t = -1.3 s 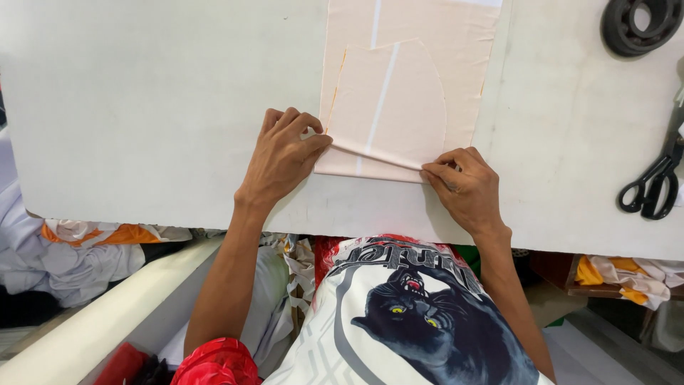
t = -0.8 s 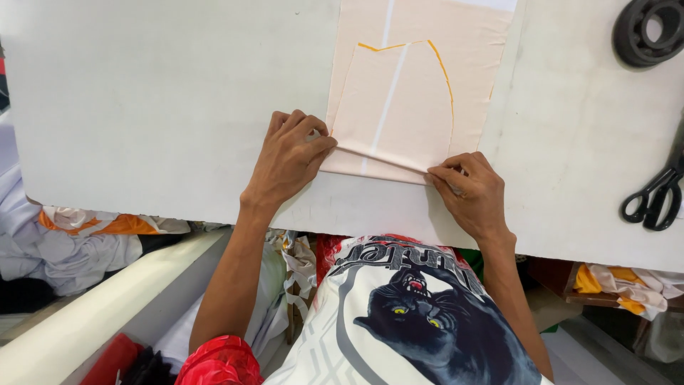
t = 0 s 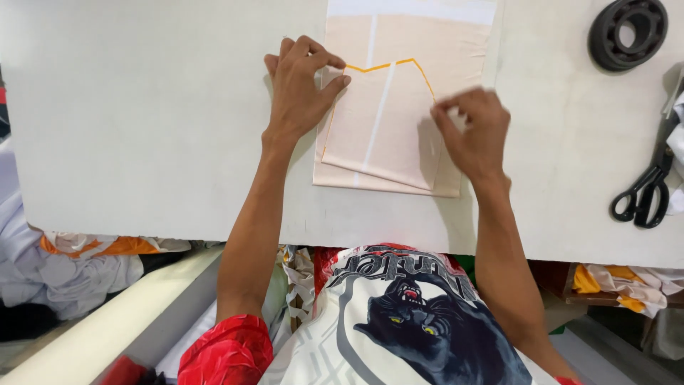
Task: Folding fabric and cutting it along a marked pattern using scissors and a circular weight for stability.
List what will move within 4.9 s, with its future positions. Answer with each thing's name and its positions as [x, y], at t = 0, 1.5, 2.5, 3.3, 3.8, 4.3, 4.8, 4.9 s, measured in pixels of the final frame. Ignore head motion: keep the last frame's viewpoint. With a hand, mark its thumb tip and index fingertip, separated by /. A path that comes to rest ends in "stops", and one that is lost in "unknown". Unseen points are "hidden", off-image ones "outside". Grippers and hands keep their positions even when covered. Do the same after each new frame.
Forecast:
small peach fabric pattern piece with orange edge: [383, 121] [382, 118] [376, 111] [382, 117] [371, 121] [368, 128] stops
left hand: [346, 80]/[343, 70] [351, 69]/[345, 68] [325, 106]/[321, 101] [330, 155]/[323, 160] [318, 168]/[312, 173] [318, 175]/[314, 179] stops
right hand: [435, 108]/[438, 109] [411, 62]/[418, 61] [431, 109]/[434, 103] [419, 182]/[423, 183] [411, 186]/[415, 188] [412, 190]/[415, 194] stops

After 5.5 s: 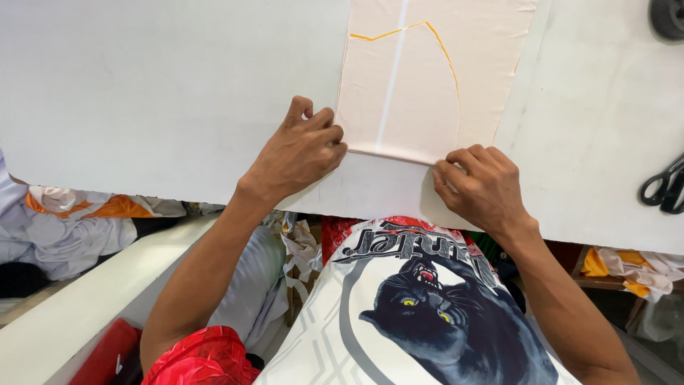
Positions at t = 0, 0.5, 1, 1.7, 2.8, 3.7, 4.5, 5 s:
left hand: [337, 145]/[333, 152] [343, 55]/[341, 55] [358, 37]/[352, 40] [353, 39]/[346, 43] [329, 58]/[327, 64] [340, 137]/[342, 140] [342, 145]/[343, 139] [354, 42]/[348, 37]
right hand: [439, 171]/[442, 169] [455, 52]/[457, 44] [429, 28]/[437, 30] [422, 30]/[431, 32] [438, 48]/[443, 46] [420, 154]/[416, 151] [417, 161]/[414, 152] [438, 36]/[441, 32]

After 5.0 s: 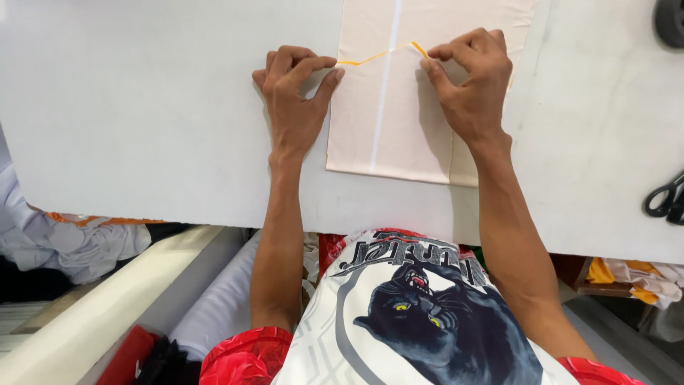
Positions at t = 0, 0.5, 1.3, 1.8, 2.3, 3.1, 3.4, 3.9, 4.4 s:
left hand: [341, 70]/[336, 66] [351, 55]/[345, 59] [347, 67]/[343, 48] [347, 64]/[340, 55] [347, 59]/[340, 57] [328, 65]/[323, 63] [327, 136]/[318, 140] [342, 153]/[327, 151] [292, 140]/[289, 165]
right hand: [428, 58]/[431, 55] [416, 48]/[426, 54] [410, 45]/[420, 48] [414, 44]/[422, 50] [415, 44]/[425, 50] [435, 50]/[443, 53] [456, 151]/[461, 151] [443, 166]/[459, 168] [643, 147]/[667, 133]

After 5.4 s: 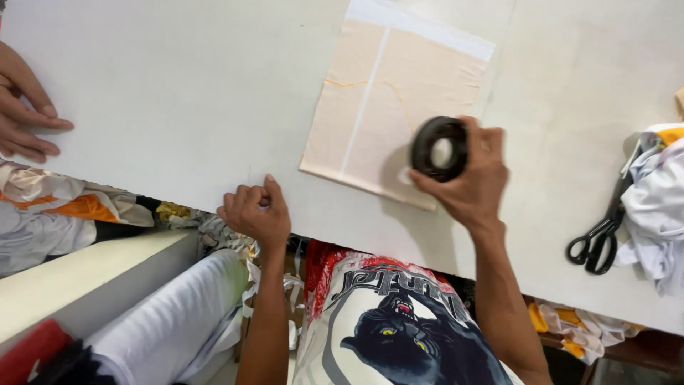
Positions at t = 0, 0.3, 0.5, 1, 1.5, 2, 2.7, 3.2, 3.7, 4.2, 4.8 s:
black ball bearing weight: [440, 150] [365, 137] stops
black tailor scissors: [611, 216] [611, 216] [611, 216] [611, 216] [611, 216] [611, 216] [611, 216] [596, 216] [483, 266] [391, 270] [394, 267]
left hand: [266, 177]/[270, 202] [263, 178]/[268, 203] [259, 177]/[266, 204] [261, 176]/[267, 205] [266, 180]/[271, 206] [268, 181]/[272, 197] [279, 183]/[270, 208] [282, 182]/[273, 206] [359, 214]/[358, 207] [282, 158]/[273, 153] [283, 156]/[275, 156]
right hand: [409, 176]/[460, 118] [335, 164]/[376, 103] [333, 157]/[375, 99] [370, 177]/[375, 152] [339, 220]/[333, 188] [414, 75]/[423, 78] [601, 269]/[608, 267] [568, 255]/[589, 240] [461, 317]/[493, 278] [382, 321]/[393, 285] [376, 306]/[396, 280]

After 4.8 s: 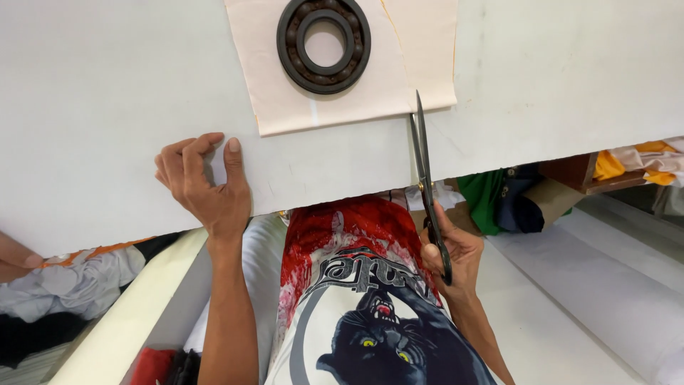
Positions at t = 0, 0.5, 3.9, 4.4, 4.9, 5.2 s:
black tailor scissors: [426, 189] [427, 185] [470, 197] [472, 205] stops
left hand: [231, 137]/[221, 140] [354, 249]/[324, 251] [487, 298]/[487, 310] [279, 140]/[261, 109] [364, 191]/[314, 137] [414, 242]/[414, 213]
right hand: [422, 244]/[434, 205] [422, 242]/[437, 202] [473, 257]/[482, 221] [470, 261]/[481, 217] stops

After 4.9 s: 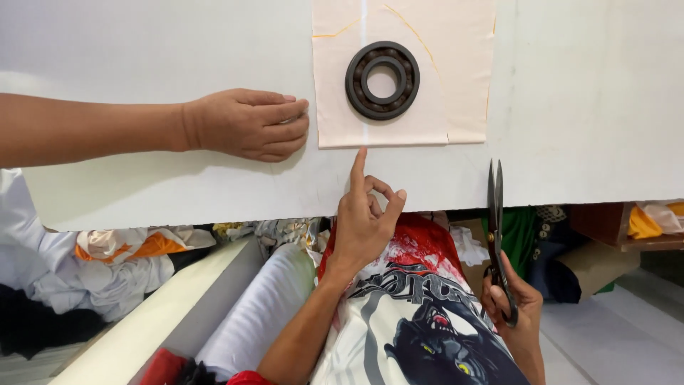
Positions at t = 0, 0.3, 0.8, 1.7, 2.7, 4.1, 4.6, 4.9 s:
black tailor scissors: [496, 240] [496, 237] [482, 243] [517, 231] [507, 246] [465, 220] [467, 235] [464, 222]
left hand: [401, 194]/[364, 147] [442, 248]/[443, 227] [395, 197]/[379, 217] [392, 200]/[377, 221] [402, 171]/[396, 184] [392, 199]/[376, 223] stops
right hand: [490, 291]/[502, 250] [493, 289]/[505, 248] [491, 297]/[495, 258] [506, 281]/[521, 246] [503, 294]/[513, 260] [474, 272]/[469, 238] [471, 286]/[473, 249] [463, 276]/[471, 242]

